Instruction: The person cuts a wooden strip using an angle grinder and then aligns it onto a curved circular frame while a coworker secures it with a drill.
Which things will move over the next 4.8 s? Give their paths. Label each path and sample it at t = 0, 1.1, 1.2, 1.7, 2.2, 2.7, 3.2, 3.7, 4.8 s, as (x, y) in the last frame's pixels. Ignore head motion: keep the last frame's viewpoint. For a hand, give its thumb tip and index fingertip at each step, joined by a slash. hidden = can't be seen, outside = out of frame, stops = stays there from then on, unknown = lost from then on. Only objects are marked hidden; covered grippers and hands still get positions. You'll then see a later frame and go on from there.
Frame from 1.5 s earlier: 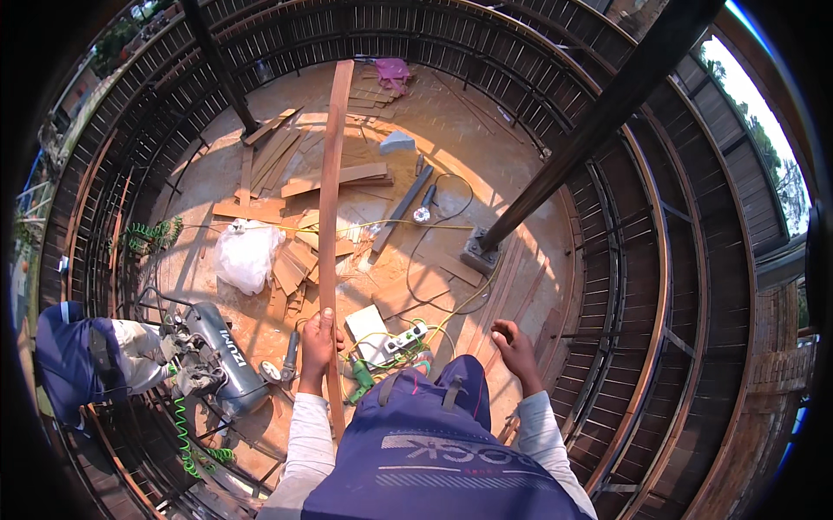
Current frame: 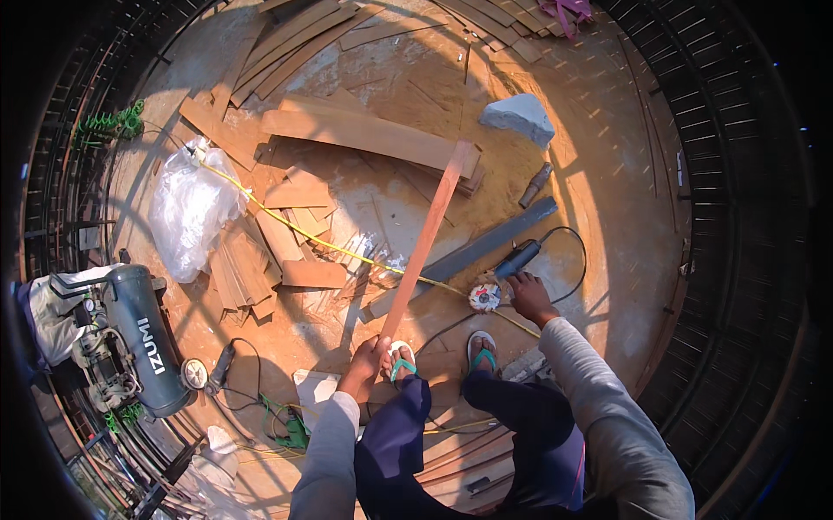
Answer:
long reddish wooden strip: (405, 289) (391, 295) (392, 293) (395, 294) (398, 263) (433, 280) (416, 281) (404, 275) (407, 292)
angle grinder with toothed saw blade: (505, 272) (532, 270) (528, 259) (510, 262) (589, 267) (612, 307) (594, 286) (593, 287) (563, 275)
dark grey rectangular bar: (462, 259) (462, 259) (462, 259) (462, 259) (462, 259) (476, 248) (471, 240) (454, 267) (447, 277)
left hand: (387, 338)/(388, 348) (397, 354)/(386, 345) (392, 338)/(379, 332) (390, 334)/(376, 329) (372, 305)/(360, 298) (425, 285)/(424, 276) (409, 291)/(410, 260) (386, 297)/(395, 268) (383, 308)/(372, 316)
right hand: (513, 299)/(509, 278) (526, 286)/(525, 264) (523, 284)/(519, 265) (516, 272)/(503, 258) (604, 267)/(588, 246) (626, 315)/(609, 294) (611, 295)/(591, 272) (610, 297)/(588, 274) (589, 278)/(563, 264)

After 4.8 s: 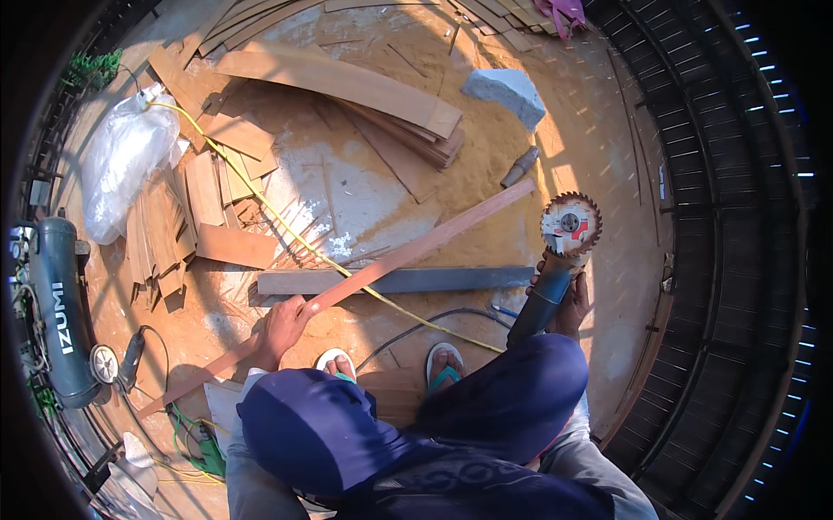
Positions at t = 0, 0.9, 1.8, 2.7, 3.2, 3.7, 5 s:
long reddish wooden strip: (349, 286) (335, 297) (334, 297) (333, 300) (331, 301) (328, 303) (299, 320)
angle grinder with toothed saw blade: (556, 266) (499, 263) (496, 260) (495, 261) (490, 256) stops
left hand: (316, 304)/(301, 315) (334, 299)/(312, 304) stops
right hand: (587, 271)/(554, 255) (510, 277)/(510, 261) (507, 274)/(510, 262) (507, 276)/(510, 262) (503, 270)/(506, 257) (504, 265)/(506, 252) (500, 263)/(502, 253)

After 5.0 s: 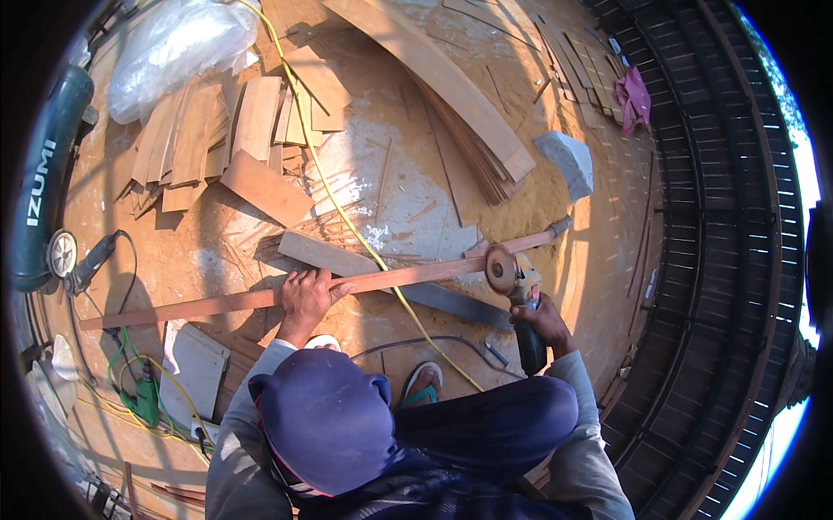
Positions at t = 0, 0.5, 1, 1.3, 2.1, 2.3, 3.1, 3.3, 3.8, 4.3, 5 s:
long reddish wooden strip: (302, 294) (320, 286) (302, 277) (301, 275) (274, 228) (268, 226) (323, 233) (308, 231) (268, 280) hidden hidden
angle grinder with toothed saw blade: (523, 299) (562, 306) (586, 339) (585, 337) (561, 342) (561, 341) (552, 345) stops
left hand: (353, 286)/(323, 282) (344, 296)/(315, 285) (316, 288)/(301, 284) (313, 286)/(295, 284) (275, 240)/(255, 240) (269, 239)/(250, 239) (326, 237)/(307, 250) (313, 233)/(298, 246) (274, 306)/(250, 285) unknown
right hand: (515, 308)/(516, 299) (562, 323)/(535, 302) (562, 352)/(547, 324) (557, 350)/(541, 323) (547, 344)/(535, 329) (547, 344)/(534, 330) (517, 346)/(518, 354) (521, 361)/(526, 374) (503, 419)/(495, 416) unknown

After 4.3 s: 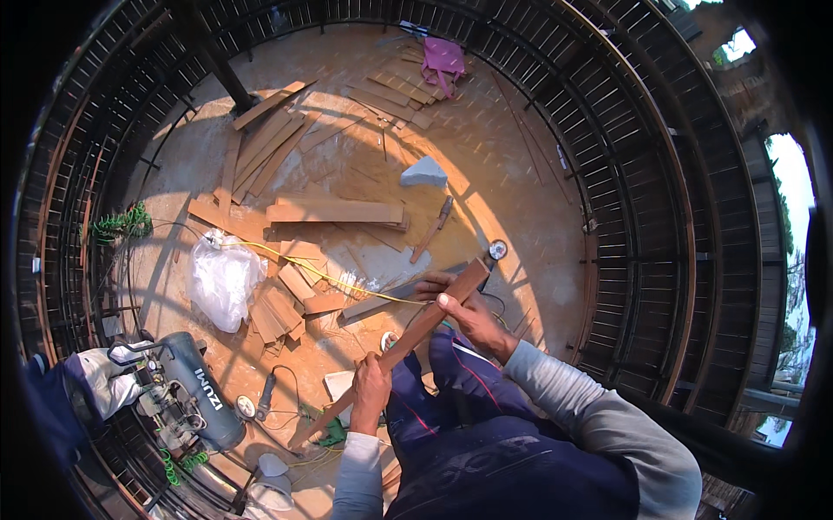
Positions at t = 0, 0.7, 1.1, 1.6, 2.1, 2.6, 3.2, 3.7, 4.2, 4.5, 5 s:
long reddish wooden strip: (389, 359) (444, 427) (440, 440) (459, 500) outside outside outside outside outside outside outside
left hand: (389, 368)/(376, 361) (432, 463)/(442, 476) (448, 466)/(445, 481) (478, 479)/(484, 480) (475, 519)/(478, 516) outside outside outside outside outside outside
right hand: (441, 295)/(427, 278) (442, 303)/(440, 303) (414, 335)/(402, 295) (397, 505)/(338, 464) outside outside outside outside outside stops

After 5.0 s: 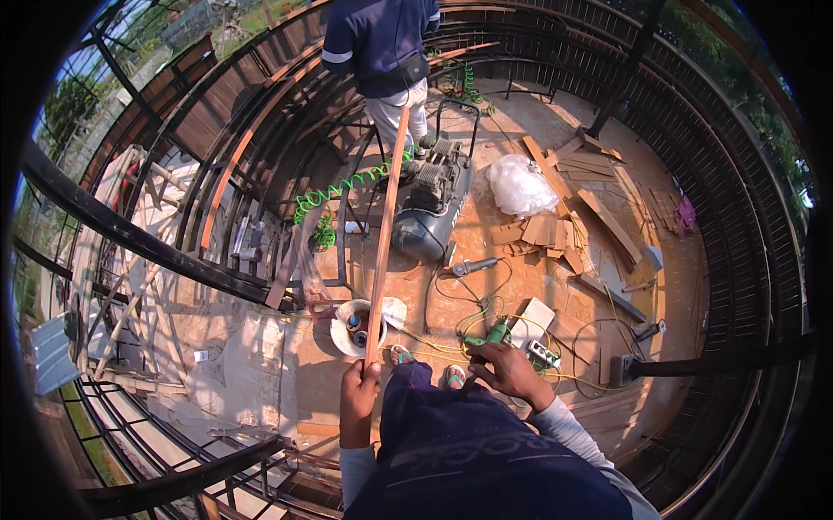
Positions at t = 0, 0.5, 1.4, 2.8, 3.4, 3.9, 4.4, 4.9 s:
long reddish wooden strip: (375, 318) (289, 306) (264, 248) (286, 127) (279, 109) (238, 134) (189, 131) (202, 120)
left hand: (376, 362)/(378, 372) (309, 348)/(310, 356) (301, 335)/(270, 334) (84, 242)/(72, 264) (87, 250)/(72, 281) (195, 146)/(162, 147) (147, 204)/(140, 195) (140, 228)/(131, 214)
right hand: (472, 368)/(474, 353) (359, 313)/(352, 298) (258, 241)/(260, 252) (283, 107)/(274, 116) (278, 86)/(276, 93) (256, 61)/(252, 67) (222, 81)/(217, 90) (207, 97)/(205, 106)

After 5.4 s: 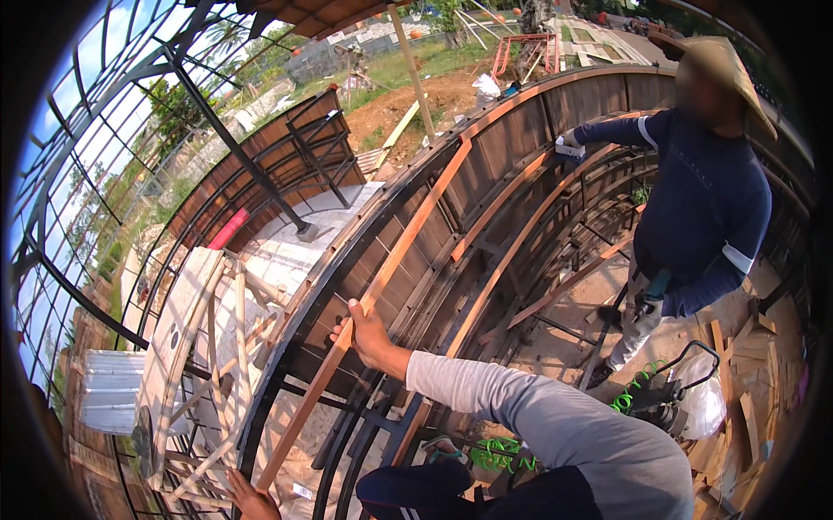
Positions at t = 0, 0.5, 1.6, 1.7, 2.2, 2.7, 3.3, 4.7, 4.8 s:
long reddish wooden strip: (349, 331) (372, 342) (374, 353) (374, 353) (375, 352) (373, 349) (328, 407) (327, 437) (332, 443)
left hand: (253, 492)/(233, 471) outside/(283, 513) outside outside outside outside (279, 505)/(274, 500) (299, 514)/outside (306, 519)/outside
right hand: (352, 297)/(349, 308) (380, 294)/(374, 309) (383, 299)/(375, 313) (383, 299)/(376, 314) (382, 300)/(375, 317) (381, 298)/(373, 311) (377, 280)/(372, 296) (387, 272)/(384, 283) (391, 272)/(388, 282)

